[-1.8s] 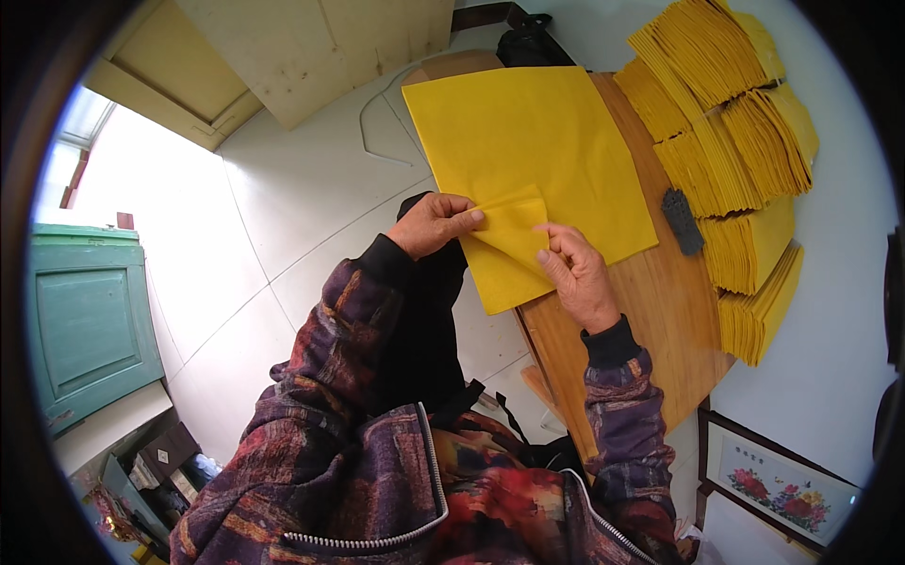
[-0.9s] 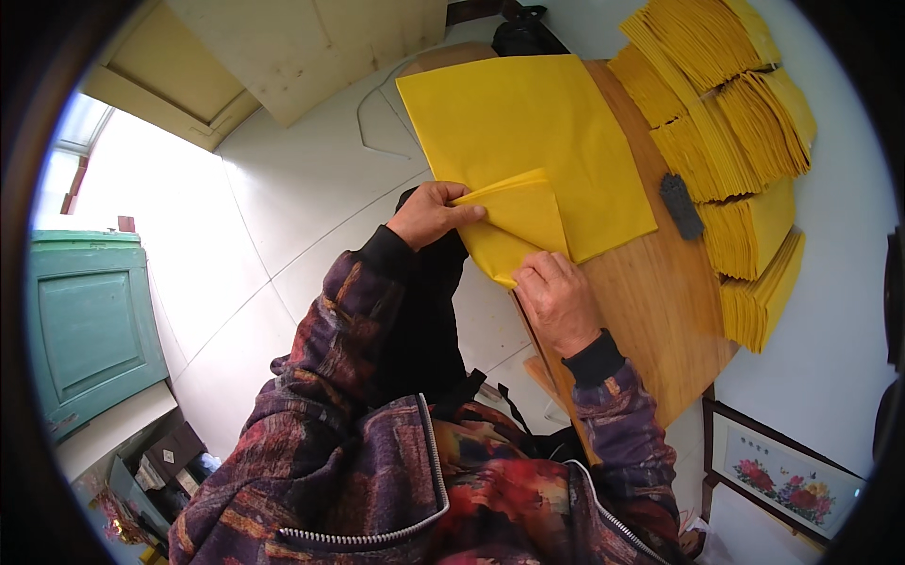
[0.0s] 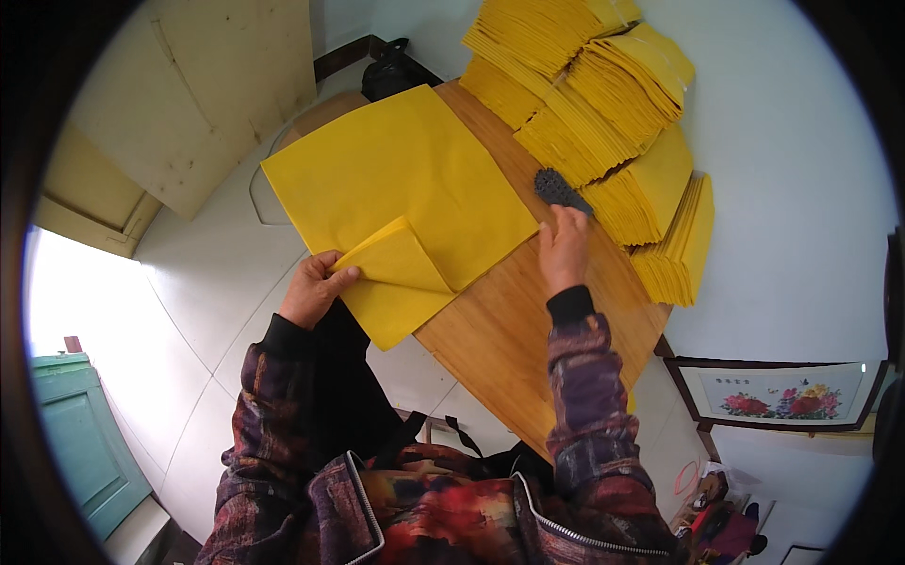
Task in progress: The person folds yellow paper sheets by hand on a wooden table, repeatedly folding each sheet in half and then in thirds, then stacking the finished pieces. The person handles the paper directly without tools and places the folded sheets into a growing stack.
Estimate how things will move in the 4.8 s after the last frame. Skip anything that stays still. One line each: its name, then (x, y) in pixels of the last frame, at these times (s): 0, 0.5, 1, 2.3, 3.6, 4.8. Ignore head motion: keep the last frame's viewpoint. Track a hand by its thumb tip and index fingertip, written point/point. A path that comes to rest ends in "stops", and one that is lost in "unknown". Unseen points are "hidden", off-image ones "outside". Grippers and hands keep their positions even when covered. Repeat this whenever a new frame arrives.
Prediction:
thin bunch of yellow paper sheets: (399, 201) (392, 202) (391, 206) (391, 198) (404, 176) (553, 352)
left hand: (356, 268)/(362, 265) (364, 265)/(372, 258) (371, 262)/(375, 262) (371, 283)/(374, 268) (404, 268)/(410, 243) (465, 303)/(478, 261)
right hand: (541, 224)/(551, 209) (564, 208)/(572, 208) (426, 323)/(413, 307) (416, 273)/(437, 275) (464, 260)/(462, 249) (595, 436)/(599, 418)

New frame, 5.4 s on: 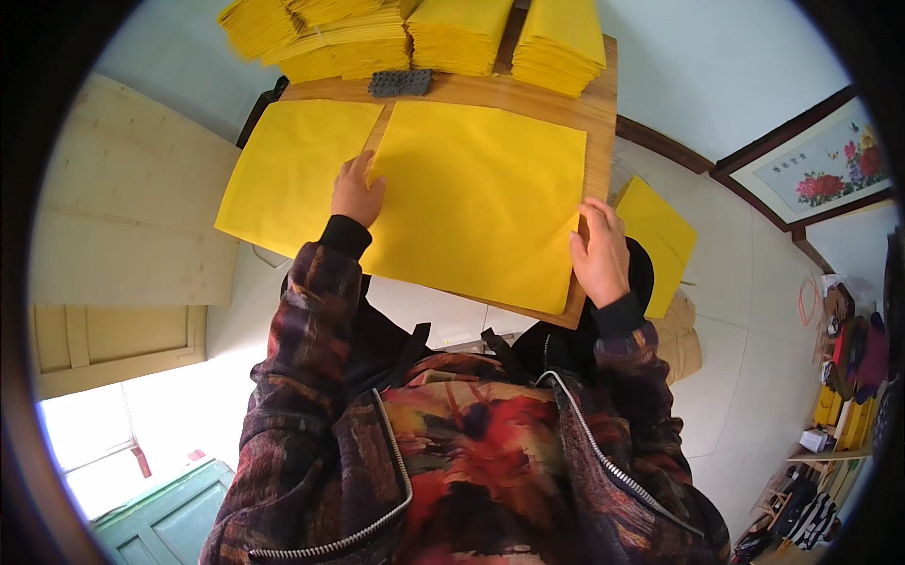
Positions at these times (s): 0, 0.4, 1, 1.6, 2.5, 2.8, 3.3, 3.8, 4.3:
thin bunch of yellow paper sheets: (478, 202) (471, 200) (481, 199) (477, 211) (481, 206) (477, 208) (472, 210) (477, 225) (472, 240)
left hand: (382, 177)/(372, 150) (419, 286)/(433, 246) (416, 264)/(418, 255) (448, 292)/(438, 267) (457, 279)/(450, 245) (455, 278)/(444, 251) (453, 277)/(449, 254) (438, 270)/(438, 245) (439, 250)/(445, 234)
right hand: (575, 236)/(583, 209) (522, 313)/(523, 283) (535, 294)/(531, 285) (497, 311)/(507, 281) (486, 284)/(494, 270) (492, 283)/(503, 259) (498, 276)/(509, 252) (504, 279)/(507, 265) (504, 285)/(506, 264)

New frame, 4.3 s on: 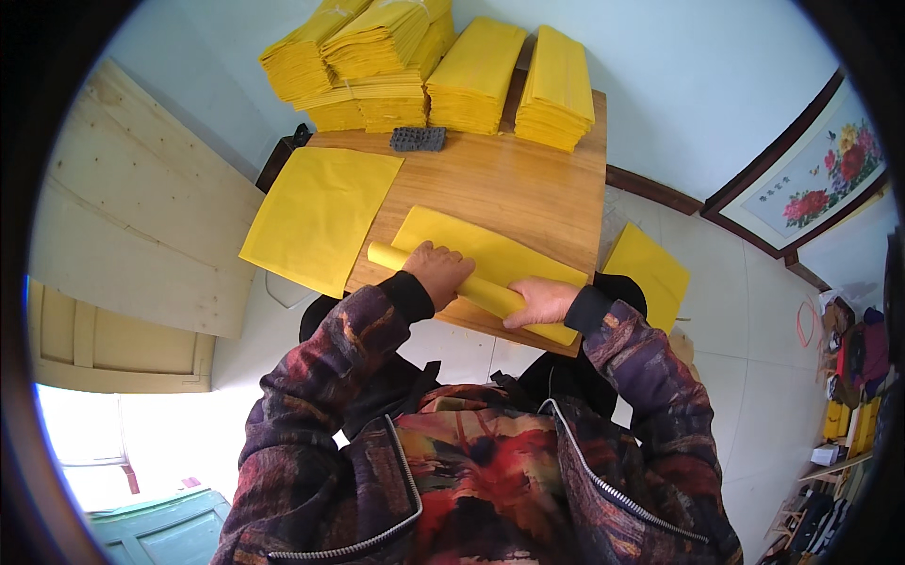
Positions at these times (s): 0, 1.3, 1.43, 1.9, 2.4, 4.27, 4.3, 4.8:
thin bunch of yellow paper sheets: (481, 281) (465, 285) (463, 285) (457, 286) (458, 283) (440, 263) (441, 263) (466, 269)
left hand: (451, 291)/(457, 276) (443, 298)/(452, 282) (442, 300)/(449, 285) (437, 299)/(445, 282) (442, 291)/(450, 276) (462, 287)/(467, 271) (463, 286)/(467, 271) (481, 296)/(486, 280)
right hand: (510, 321)/(511, 303) (515, 323)/(524, 297) (513, 316)/(522, 285) (505, 328)/(511, 296) (501, 336)/(506, 313) (483, 325)/(489, 300) (483, 322)/(489, 299) (501, 299)/(509, 305)

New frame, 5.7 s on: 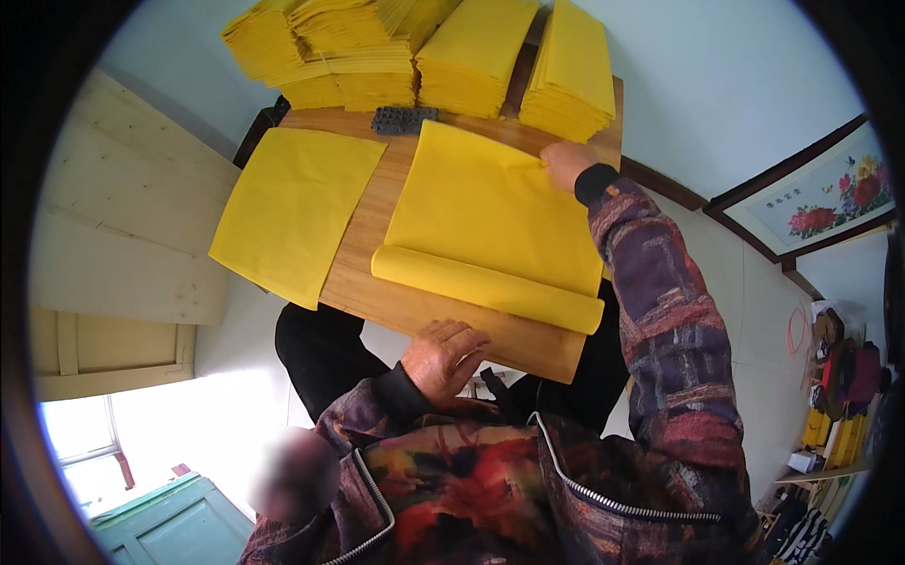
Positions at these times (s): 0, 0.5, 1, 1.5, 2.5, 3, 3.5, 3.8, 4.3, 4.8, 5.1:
left hand: (478, 358)/(483, 343) (489, 368)/(506, 329) (475, 352)/(505, 329) (463, 351)/(496, 334) (463, 371)/(495, 347) (463, 365)/(497, 344) (468, 361)/(501, 347) (464, 367)/(497, 346) stops
right hand: (554, 166)/(552, 165) (552, 156)/(551, 156) (550, 158)/(549, 155) (551, 163)/(553, 158) (572, 298)/(563, 286) (558, 282)/(548, 266) (566, 276)/(554, 253) (567, 272)/(558, 251) (573, 248)/(570, 230) (561, 228)/(565, 211) (563, 258)/(566, 240)

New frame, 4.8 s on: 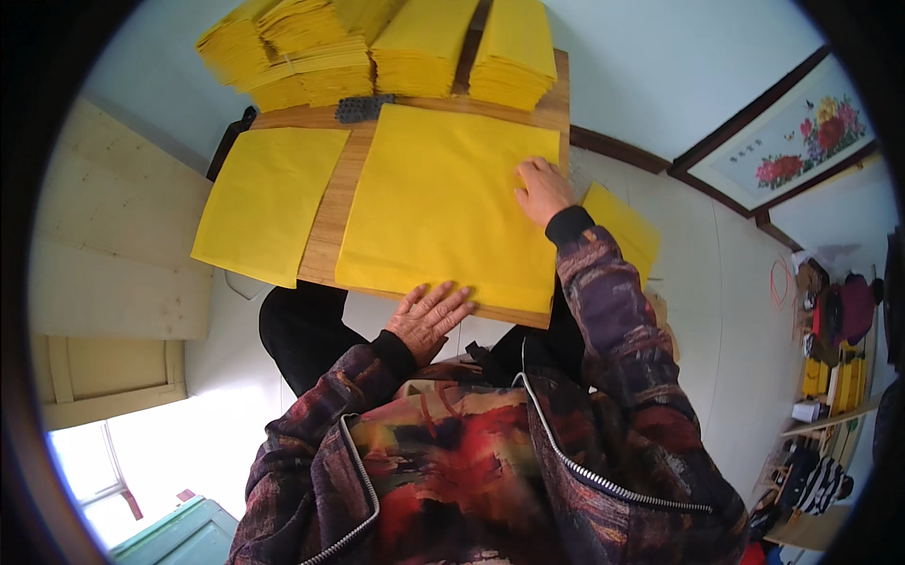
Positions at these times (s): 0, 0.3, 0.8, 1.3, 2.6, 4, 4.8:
thin bunch of yellow paper sheets: (450, 206) (454, 204) (450, 205) (453, 203) (449, 224) (452, 227) (458, 214)
left hand: (440, 335)/(471, 303) (440, 337)/(470, 304) (450, 351)/(472, 306) (386, 292)/(377, 253) (334, 294)/(352, 252) (338, 268)/(347, 257) (345, 235)/(335, 241)
right hand: (520, 189)/(522, 173) (525, 215)/(526, 198) (524, 243)/(525, 223) (529, 272)/(526, 256) (546, 336)/(538, 282) (549, 298)/(547, 293) (551, 268)/(556, 274)

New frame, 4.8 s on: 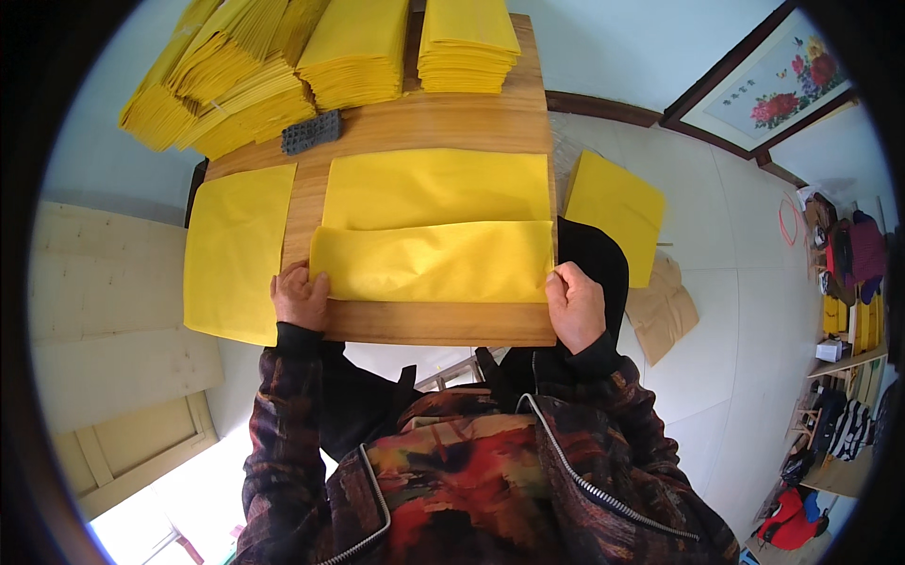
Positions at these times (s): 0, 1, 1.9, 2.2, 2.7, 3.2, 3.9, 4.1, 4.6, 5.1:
left hand: (323, 275)/(315, 282) (326, 274)/(312, 294) (323, 270)/(312, 285) (325, 269)/(313, 280) (327, 268)/(316, 278) (330, 263)/(320, 271) (369, 245)/(369, 227) (481, 274)/(476, 233) (377, 268)/(361, 228) (374, 270)/(358, 228)
right hand: (550, 274)/(556, 279) (546, 270)/(556, 247) (544, 264)/(549, 256) (543, 261)/(549, 255) (541, 256)/(548, 248) (535, 264)/(550, 244) (520, 282)/(548, 239) (521, 282)/(548, 239) (517, 284)/(549, 238) (422, 313)/(424, 266)

